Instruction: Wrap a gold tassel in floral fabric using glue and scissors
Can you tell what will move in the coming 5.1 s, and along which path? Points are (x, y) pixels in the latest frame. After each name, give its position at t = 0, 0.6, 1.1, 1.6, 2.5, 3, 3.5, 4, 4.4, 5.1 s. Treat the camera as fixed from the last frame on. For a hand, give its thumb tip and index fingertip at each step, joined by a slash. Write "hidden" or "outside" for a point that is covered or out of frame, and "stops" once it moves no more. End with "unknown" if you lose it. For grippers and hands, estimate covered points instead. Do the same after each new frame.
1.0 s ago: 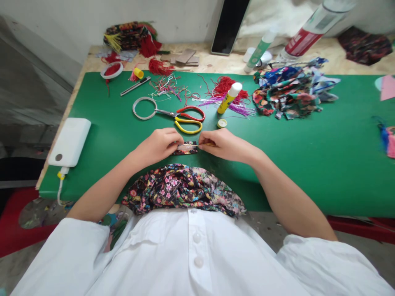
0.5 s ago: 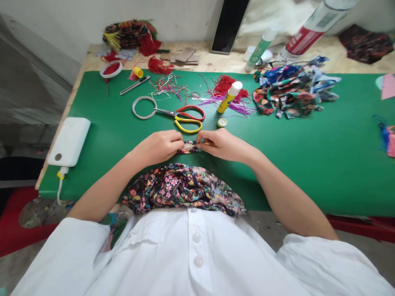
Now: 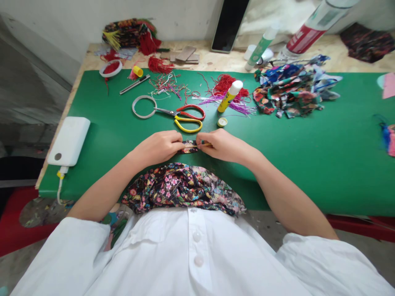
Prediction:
left hand: (182, 147)/(183, 148) (185, 150)/(186, 148) (183, 148)/(187, 148) (183, 147)/(186, 148) (183, 149)/(181, 149) (187, 149)/(188, 147) (187, 151)/(189, 148) (185, 150)/(185, 149) (184, 149)/(180, 150) (175, 133)/(171, 136)
right hand: (203, 145)/(201, 150) (201, 145)/(199, 147) (202, 145)/(202, 146) (200, 148)/(190, 148) (212, 146)/(198, 147) (210, 149)/(203, 153) (205, 147)/(192, 147) (209, 148)/(193, 150) (211, 147)/(197, 150) (196, 150)/(193, 139)

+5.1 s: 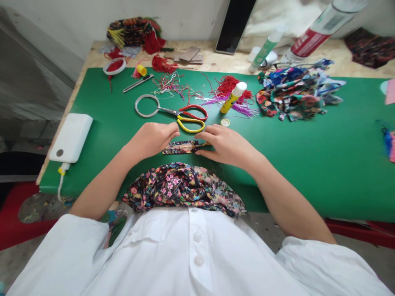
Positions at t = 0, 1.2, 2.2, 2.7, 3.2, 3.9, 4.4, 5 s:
floral fabric strip with gold tassel: (183, 147) (184, 144) (189, 127) (189, 126) (189, 128) stops
left hand: (177, 132)/(173, 136) (172, 143)/(174, 142) (176, 117)/(176, 109) (176, 120)/(178, 108) (176, 118)/(179, 111) (174, 124)/(182, 119) (170, 124)/(178, 115) (173, 121)/(179, 116)
right hand: (197, 150)/(195, 139) (195, 140)/(197, 146) (199, 131)/(206, 139) (199, 130)/(206, 138) (198, 128)/(206, 137) (200, 127)/(208, 136) (197, 132)/(204, 139) (196, 133)/(203, 141)

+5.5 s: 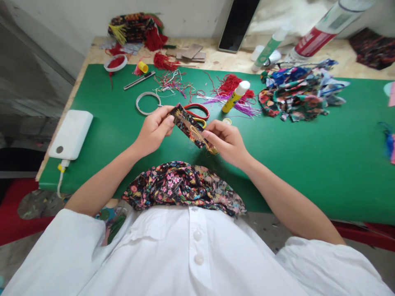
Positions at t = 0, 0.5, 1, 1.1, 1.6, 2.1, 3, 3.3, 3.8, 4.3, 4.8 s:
floral fabric strip with gold tassel: (189, 127) (193, 116) (189, 125) (189, 124) (190, 122) (186, 127) (170, 146) (171, 152) (179, 137) (185, 136) (188, 134)
scissors with red and yellow handles: (194, 113) (194, 113) (194, 113) (194, 113) (194, 113) (194, 113) (193, 122) (197, 123) (205, 128) (209, 136) (205, 135)
left hand: (178, 117)/(182, 113) (181, 115)/(179, 118) (188, 124)/(179, 140) (187, 124)/(181, 139) (184, 120)/(180, 127) (181, 114)/(179, 116) (188, 122)/(185, 124) (180, 137)/(183, 134) (176, 122)/(173, 114) (180, 123)/(177, 114) (183, 124)/(177, 118)
right hand: (200, 132)/(206, 139) (210, 125)/(212, 134) (198, 143)/(202, 147) (198, 141)/(198, 138) (196, 138)/(198, 119) (202, 138)/(191, 136) (200, 139)/(198, 117) (204, 142)/(202, 125) (209, 139)/(212, 131) (194, 143)/(208, 139) (201, 135)/(209, 128)

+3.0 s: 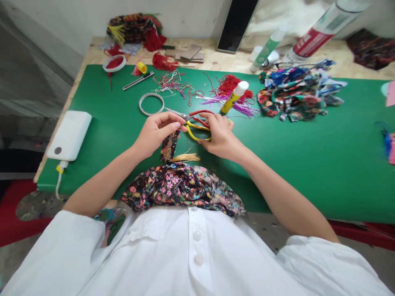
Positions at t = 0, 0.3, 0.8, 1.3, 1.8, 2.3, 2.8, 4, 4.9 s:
floral fabric strip with gold tassel: (169, 146) (170, 152) (178, 137) (184, 136) (187, 134) (187, 135) (187, 135) (187, 135) (188, 117)
scissors with red and yellow handles: (193, 123) (196, 123) (204, 128) (208, 136) (204, 135) (203, 135) (203, 136) (203, 142) (208, 139)
left hand: (187, 123)/(184, 124) (179, 138)/(182, 134) (175, 122)/(172, 115) (179, 123)/(176, 114) (182, 124)/(176, 119) (185, 128)/(179, 121) (186, 127)/(179, 122) (185, 126)/(178, 121) (186, 143)/(184, 144)
right hand: (199, 139)/(197, 118) (203, 142)/(201, 125) (208, 139)/(211, 132) (193, 143)/(208, 140) (201, 135)/(208, 128) (198, 138)/(206, 130) (197, 138)/(206, 133) (188, 142)/(213, 146) (192, 152)/(194, 145)

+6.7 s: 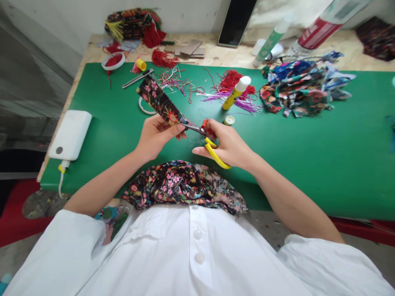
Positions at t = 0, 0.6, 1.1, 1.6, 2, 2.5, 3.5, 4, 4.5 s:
floral fabric strip with gold tassel: (162, 104) (164, 105) (164, 108) (164, 108) (165, 108) (165, 104) (179, 121) (181, 126) (181, 126)
left hand: (189, 127)/(180, 127) (189, 127)/(181, 128) (191, 126)/(181, 128) (190, 126)/(179, 127) (190, 125)/(179, 126) (189, 123)/(178, 125) (186, 135)/(179, 129) (183, 120)/(181, 127) (188, 133)/(180, 137)
right hand: (189, 152)/(207, 137) (189, 150)/(215, 142) (189, 149)/(216, 144) (189, 147)/(217, 145) (190, 147)/(218, 146) (191, 149)/(214, 148) (195, 135)/(209, 132) (203, 134)/(206, 128) (206, 132)/(206, 129)

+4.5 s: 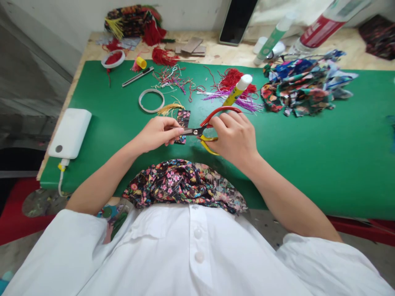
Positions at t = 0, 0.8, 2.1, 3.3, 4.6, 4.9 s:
floral fabric strip with gold tassel: (182, 124) (182, 124) (181, 125) (179, 115) (193, 134) (196, 135)
scissors with red and yellow handles: (202, 132) (199, 133) (199, 135) (283, 112) (288, 110) (288, 110)
left hand: (188, 132)/(180, 135) (184, 119)/(178, 127) (173, 131)/(170, 129) (166, 128)/(172, 115) (177, 128)/(179, 127) (186, 134)/(188, 130)
right hand: (207, 131)/(207, 127) (205, 141)/(204, 131) (209, 146)/(207, 133) (276, 102)/(285, 102) (217, 128)/(214, 123) (219, 128)/(216, 128)

